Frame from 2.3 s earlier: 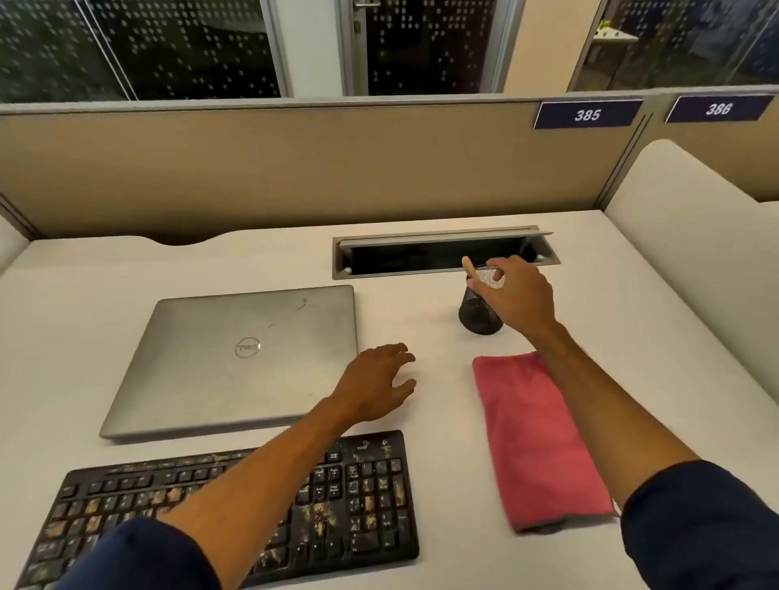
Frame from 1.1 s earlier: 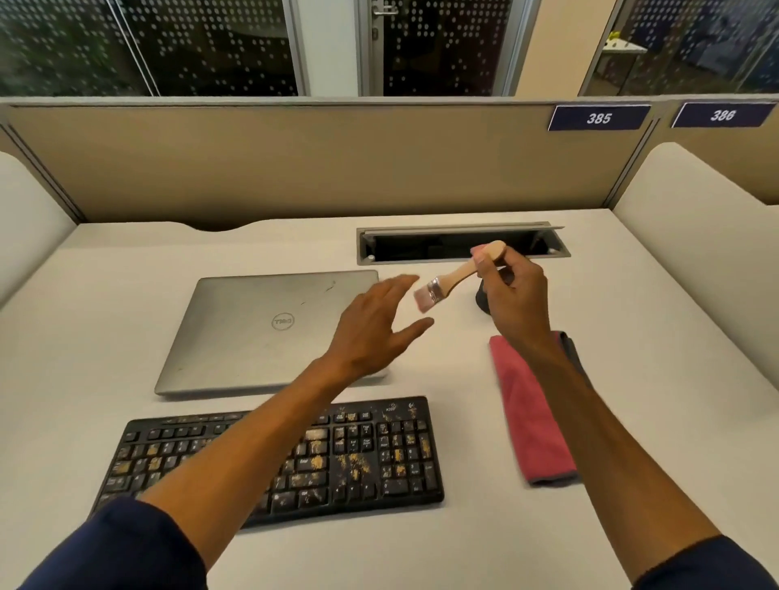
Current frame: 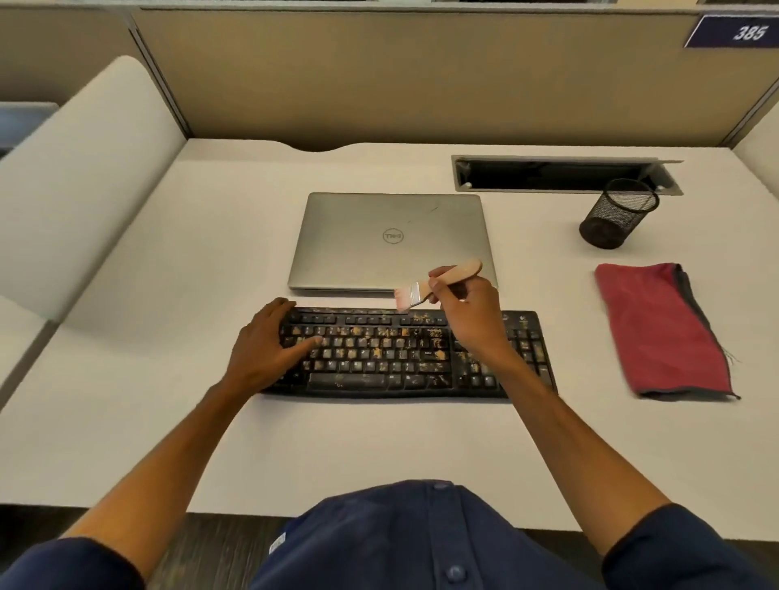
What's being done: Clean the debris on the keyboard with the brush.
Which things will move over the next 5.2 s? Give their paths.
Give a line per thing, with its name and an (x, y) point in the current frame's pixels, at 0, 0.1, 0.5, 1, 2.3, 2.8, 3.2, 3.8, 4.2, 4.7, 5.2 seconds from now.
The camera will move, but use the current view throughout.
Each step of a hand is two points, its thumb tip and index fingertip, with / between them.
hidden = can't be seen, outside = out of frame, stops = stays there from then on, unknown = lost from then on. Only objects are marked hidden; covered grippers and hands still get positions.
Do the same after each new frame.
small wooden-handled brush: (438, 283) (415, 292) (340, 311) (273, 335) (306, 292) (312, 292) (308, 286) (319, 277) (343, 278) (336, 276) (341, 283)
left hand: (323, 339)/(297, 306) (315, 359)/(287, 314) (290, 402)/(257, 323) (287, 394)/(263, 320) (287, 386)/(262, 319) (292, 387)/(265, 318) (294, 383)/(266, 317) (296, 385)/(266, 316) (296, 385)/(265, 317) (295, 384)/(265, 317) (309, 380)/(267, 318)
right hand: (433, 279)/(427, 277) (412, 287)/(408, 284) (336, 303)/(336, 304) (264, 328)/(270, 335) (299, 285)/(303, 290) (303, 288)/(305, 293) (296, 277)/(305, 286) (316, 275)/(317, 279) (333, 273)/(337, 278) (332, 269)/(334, 272) (338, 273)/(345, 279)

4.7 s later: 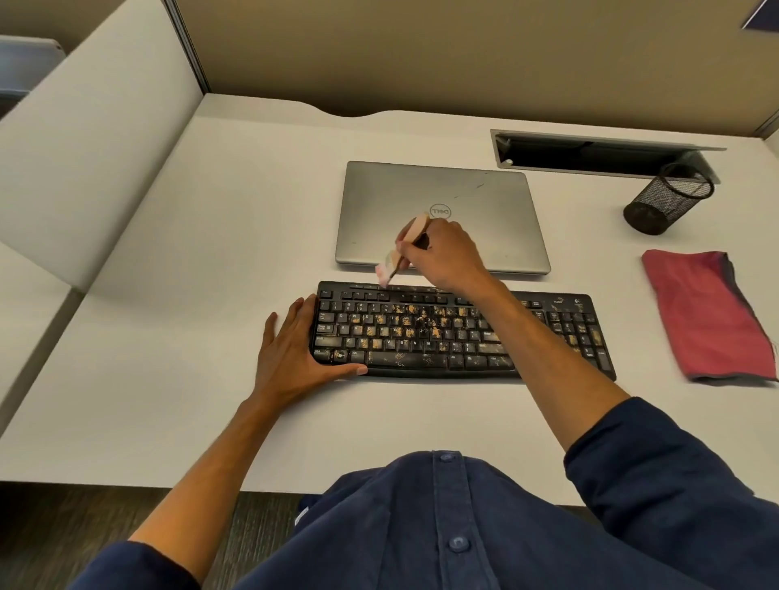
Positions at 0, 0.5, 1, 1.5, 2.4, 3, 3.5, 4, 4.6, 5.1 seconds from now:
small wooden-handled brush: (402, 251) (405, 259) (443, 261) (471, 254) (532, 265) (581, 267) (610, 278) (611, 279) (628, 276) (614, 268)
left hand: (362, 361)/(318, 291) (378, 358)/(320, 292) (386, 364)/(323, 298) (388, 364)/(326, 297) (423, 371)/(382, 318) (465, 373)/(432, 319) stops
right hand: (399, 242)/(397, 246) (404, 247)/(407, 254) (440, 251)/(439, 257) (464, 251)/(462, 254) (533, 259)/(532, 263) (583, 262)/(574, 265) (608, 274)/(600, 274) (617, 277)/(603, 281) (629, 274)/(619, 277) (617, 268)/(606, 272)

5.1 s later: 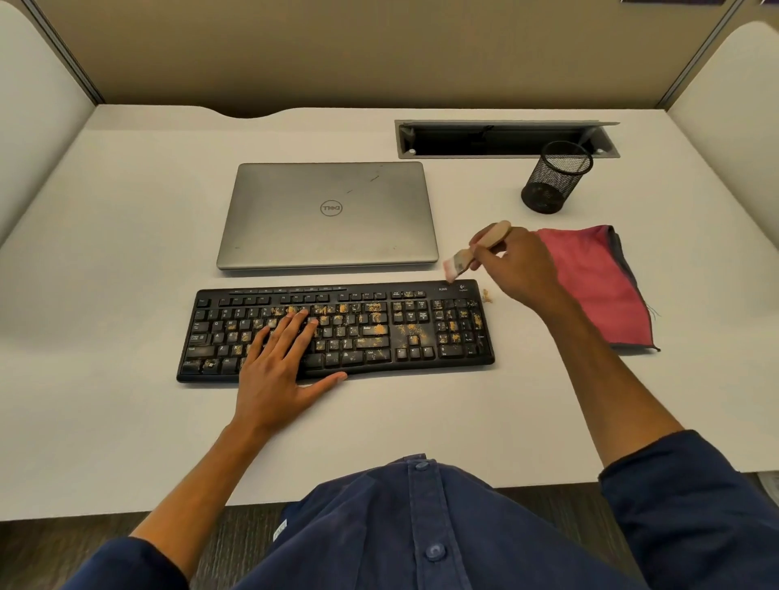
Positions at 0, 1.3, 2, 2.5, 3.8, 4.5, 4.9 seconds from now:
small wooden-handled brush: (476, 251) (496, 290) (490, 288) (495, 305) (517, 303) (517, 317) (518, 332)
right hand: (479, 251)/(469, 255) (496, 281)/(489, 293) (492, 283)/(486, 296) (497, 294)/(492, 308) (520, 296)/(511, 306) (519, 309)/(512, 324) (517, 320)/(511, 337)

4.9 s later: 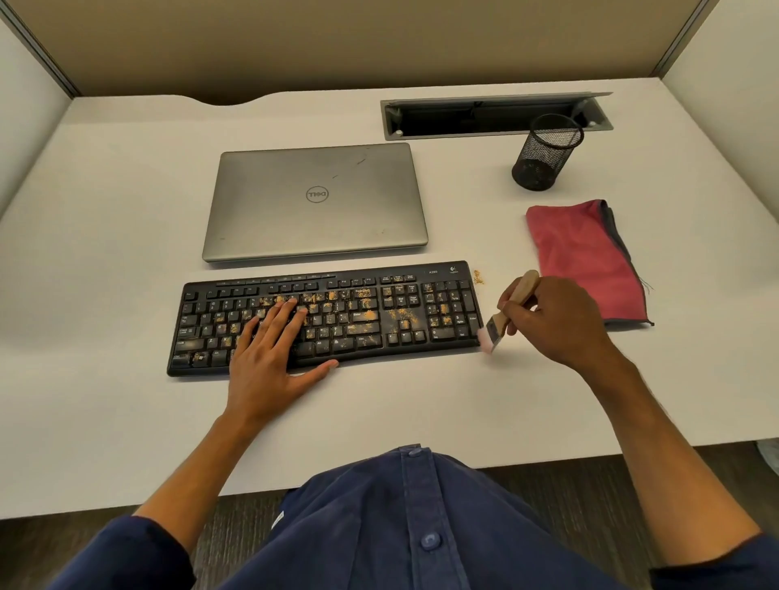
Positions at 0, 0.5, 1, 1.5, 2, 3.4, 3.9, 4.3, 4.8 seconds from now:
small wooden-handled brush: (509, 311) (499, 314) (450, 272) (465, 283) (461, 300) (440, 272) (448, 292) (450, 308) (480, 300)
left hand: (329, 359)/(299, 309) (330, 359)/(299, 309) (331, 359)/(299, 309) (331, 358)/(299, 309) (331, 359)/(299, 309) (330, 359)/(299, 309) (336, 359)/(301, 308) (371, 357)/(347, 310) (368, 355)/(347, 308)
right hand: (507, 299)/(502, 316) (493, 295)/(491, 312) (451, 264)/(450, 275) (466, 269)/(462, 283) (458, 292)/(456, 302) (440, 255)/(446, 280) (446, 270)/(454, 296) (446, 303)/(449, 319) (468, 296)/(488, 323)

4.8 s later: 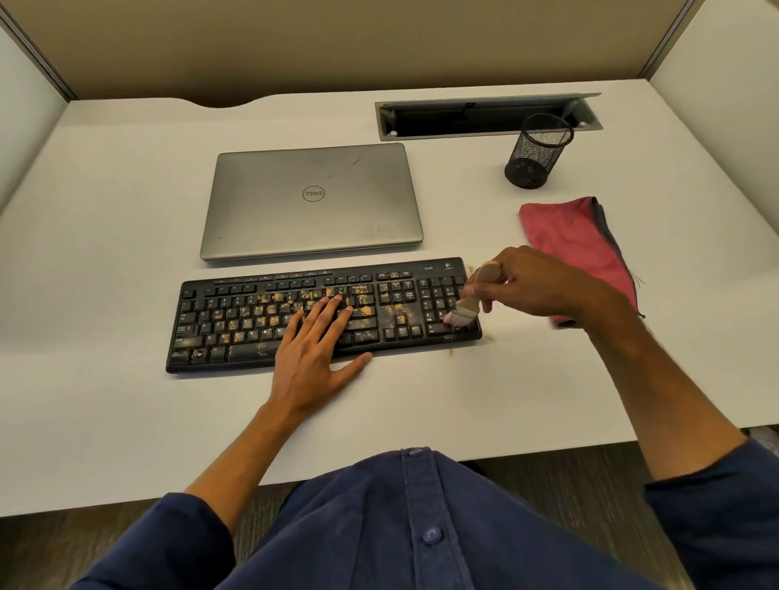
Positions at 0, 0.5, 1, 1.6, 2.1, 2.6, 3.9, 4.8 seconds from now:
small wooden-handled brush: (475, 293) (467, 287) (474, 250) (453, 251) (455, 243) (439, 246) (488, 318) (487, 270)
right hand: (463, 289)/(482, 315) (464, 276)/(479, 304) (475, 238)/(468, 256) (457, 233)/(464, 260) (458, 231)/(465, 255) (440, 229)/(450, 256) (484, 303)/(478, 331) (490, 256)/(483, 278)

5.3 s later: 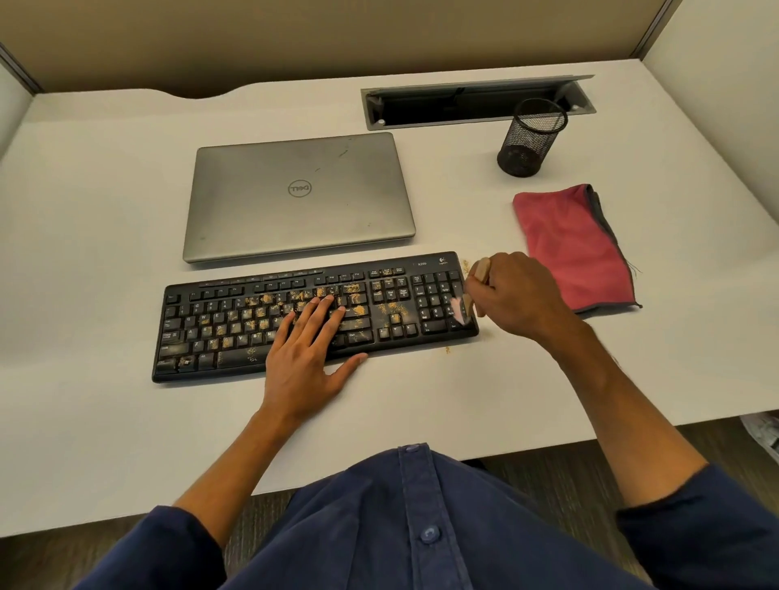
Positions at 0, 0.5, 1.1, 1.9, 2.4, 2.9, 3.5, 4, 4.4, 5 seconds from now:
small wooden-handled brush: (471, 290) (459, 248) (466, 257) (479, 240) (431, 243) (392, 260) (405, 241) (436, 232) (420, 240) (435, 226)
right hand: (477, 279)/(483, 306) (459, 221)/(465, 254) (465, 234)/(472, 253) (480, 225)/(474, 245) (426, 230)/(425, 245) (385, 250)/(390, 261) (395, 237)/(399, 244) (422, 216)/(432, 232) (412, 229)/(420, 235) (436, 218)/(439, 234)

